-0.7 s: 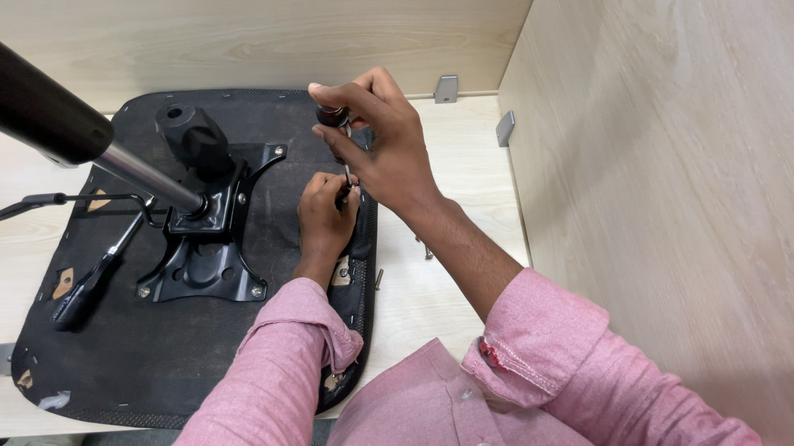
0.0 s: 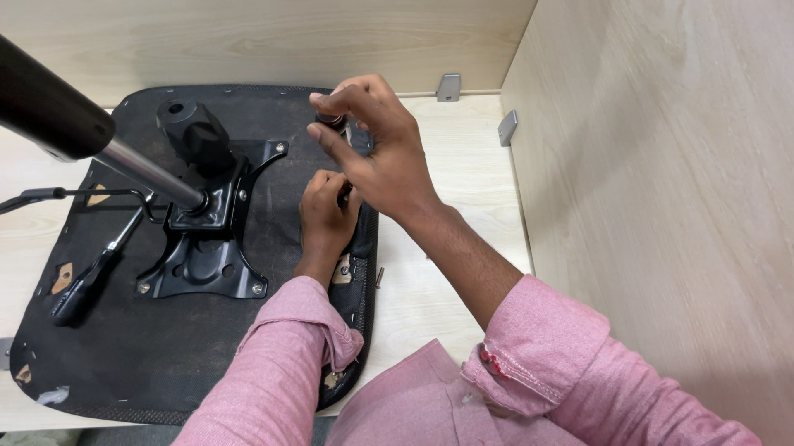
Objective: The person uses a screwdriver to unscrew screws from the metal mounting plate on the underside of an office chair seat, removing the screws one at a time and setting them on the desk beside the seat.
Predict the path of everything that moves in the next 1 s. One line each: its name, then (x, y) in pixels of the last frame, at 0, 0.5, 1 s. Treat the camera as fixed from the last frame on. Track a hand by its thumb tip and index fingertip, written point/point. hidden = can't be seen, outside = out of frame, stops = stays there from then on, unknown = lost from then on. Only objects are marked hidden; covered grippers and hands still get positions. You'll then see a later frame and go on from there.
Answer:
right hand: (314, 132)/(313, 109) (305, 147)/(296, 124) (294, 127)/(331, 114)

